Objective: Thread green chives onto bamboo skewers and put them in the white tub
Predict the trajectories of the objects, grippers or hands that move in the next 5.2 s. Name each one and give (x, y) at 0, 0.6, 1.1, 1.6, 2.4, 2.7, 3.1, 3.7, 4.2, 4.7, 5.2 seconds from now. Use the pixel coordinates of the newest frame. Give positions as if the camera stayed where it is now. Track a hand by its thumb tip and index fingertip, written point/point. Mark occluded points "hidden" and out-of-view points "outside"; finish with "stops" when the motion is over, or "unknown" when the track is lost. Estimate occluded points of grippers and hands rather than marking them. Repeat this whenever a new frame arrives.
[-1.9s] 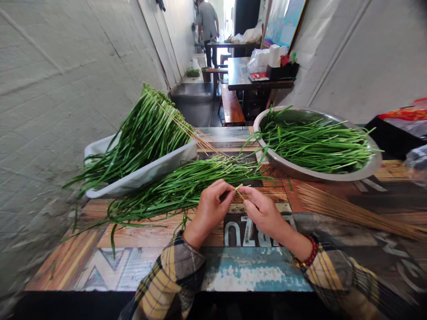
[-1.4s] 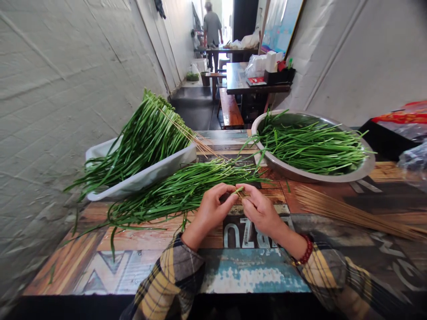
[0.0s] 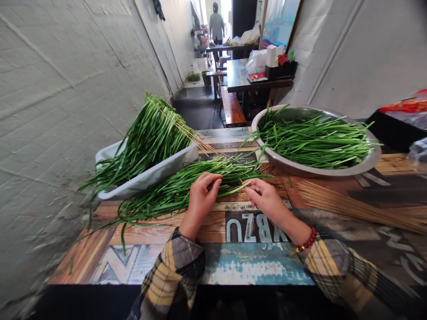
bamboo skewer: (254, 192) (247, 208) (251, 197) stops
green chive stalk: (192, 205) (187, 220) (187, 216) (189, 216) hidden hidden hidden hidden hidden hidden hidden
green chive stalk: hidden (184, 199) (181, 200) (188, 203) (190, 206) (192, 206) (193, 206) (193, 208) stops
left hand: (221, 180)/(225, 179) (231, 193)/(232, 190) (226, 187)/(228, 188) (232, 187)/(235, 185) (236, 190)/(239, 190) (235, 189)/(238, 190) (235, 189)/(239, 189) (233, 190)/(236, 193) (238, 191)/(239, 196) (239, 195)/(243, 200) (237, 200)/(239, 202)
right hand: (245, 189)/(242, 187) (239, 207)/(236, 209) (242, 196)/(240, 198) (243, 194)/(235, 193) (242, 196)/(236, 191) (243, 196)/(235, 191) (243, 196)/(235, 191) (242, 196)/(236, 189) (242, 196)/(239, 184) (242, 195)/(243, 188) (241, 194)/(240, 192)

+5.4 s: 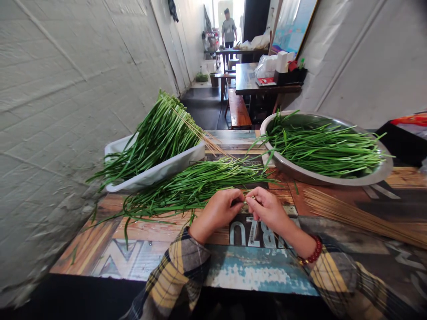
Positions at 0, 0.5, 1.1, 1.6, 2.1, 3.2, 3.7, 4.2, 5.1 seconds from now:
green chive stalk: hidden hidden (188, 197) (189, 198) (192, 197) (199, 206) stops
left hand: (242, 204)/(245, 205) (225, 188)/(228, 189) (238, 197)/(236, 199) (230, 188)/(235, 185) (231, 184)/(237, 182) (240, 192)/(242, 194) (240, 193)/(242, 195) (242, 193)/(244, 197) (243, 195)/(244, 200)
right hand: (246, 198)/(247, 200) (245, 200)/(246, 202) (247, 201)/(249, 204) (248, 198)/(245, 198) (246, 201)/(242, 202) (249, 196)/(242, 195) (249, 196)/(242, 196) (249, 196)/(243, 197) (249, 197)/(247, 189)

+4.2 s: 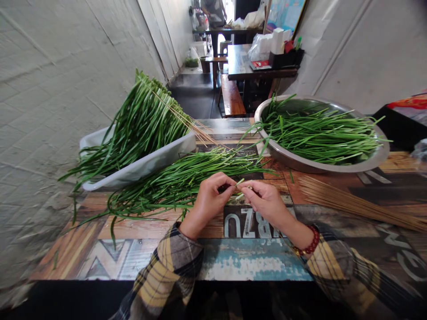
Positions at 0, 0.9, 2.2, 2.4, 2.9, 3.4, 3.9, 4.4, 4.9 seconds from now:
green chive stalk: hidden hidden (180, 194) (178, 192) (187, 200) stops
left hand: (235, 186)/(237, 190) (236, 187)/(238, 193) (224, 189)/(223, 191) (223, 183)/(225, 189) (233, 186)/(236, 190) (235, 186)/(238, 190) (237, 187)/(239, 192) (236, 188)/(238, 193) (238, 191)/(241, 197)
right hand: (242, 189)/(237, 190) (243, 189)/(241, 181) (240, 194)/(238, 197) (240, 193)/(238, 195) (241, 191)/(237, 191) (242, 190)/(236, 189) (242, 190)/(240, 189) (242, 191)/(239, 182) (241, 189)/(242, 186)

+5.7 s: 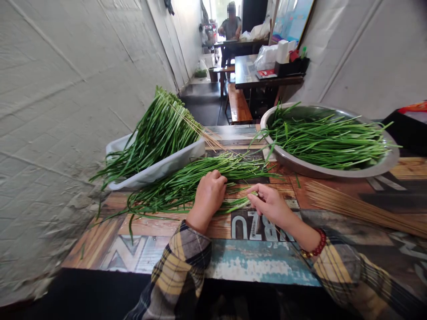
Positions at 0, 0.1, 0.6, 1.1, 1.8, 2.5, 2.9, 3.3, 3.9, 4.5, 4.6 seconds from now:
green chive stalk: (187, 193) (187, 193) (190, 197) (199, 202) stops
left hand: (225, 184)/(226, 185) (226, 186)/(228, 184) (231, 183)/(233, 187) (241, 187)/(243, 192) (243, 189)/(244, 193) (243, 189)/(245, 194) (244, 190)/(244, 195) (242, 190)/(244, 193) (242, 189)/(242, 193) stops
right hand: (248, 196)/(246, 195) (248, 195)/(245, 195) (248, 194)/(245, 193) (249, 192)/(245, 192) (249, 193)/(245, 192) (249, 193)/(247, 186) (248, 193)/(248, 186) (248, 192)/(247, 185) (247, 192)/(246, 192) (248, 192)/(243, 190) (248, 192)/(243, 190)

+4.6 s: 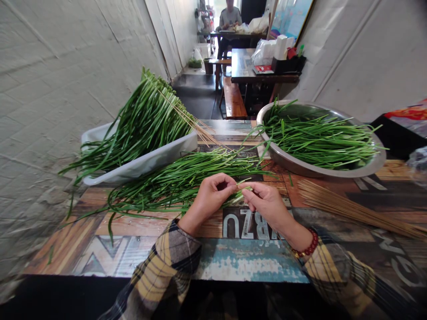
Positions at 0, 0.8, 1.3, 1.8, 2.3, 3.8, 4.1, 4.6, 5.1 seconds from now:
right hand: (242, 190)/(236, 188) (242, 191)/(238, 190) (242, 191)/(238, 190) (242, 192)/(238, 191) (242, 192)/(239, 190) (241, 194)/(243, 182) (241, 195)/(239, 184) (241, 192)/(242, 190) (240, 194)/(242, 183)

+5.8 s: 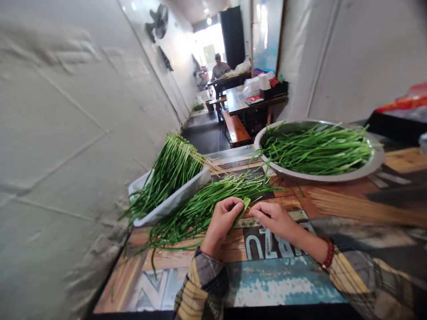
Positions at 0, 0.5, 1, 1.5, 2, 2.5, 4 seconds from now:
bamboo skewer: (258, 218) (261, 220) (264, 220) (268, 220) (267, 215) (264, 212) (265, 210)
green chive stalk: hidden hidden hidden (196, 221) (197, 217) (208, 226) (212, 225)
left hand: (244, 204)/(244, 209) (250, 205)/(247, 219) (256, 210)/(254, 218) (232, 205)/(235, 206) (233, 203)/(236, 206) (244, 206)/(247, 207) (248, 207)/(250, 211)
right hand: (251, 213)/(251, 221) (254, 211)/(253, 219) (252, 208)/(253, 209) (256, 214)/(256, 217) (255, 213)/(254, 213) (256, 212)/(251, 210) (257, 211)/(253, 209)

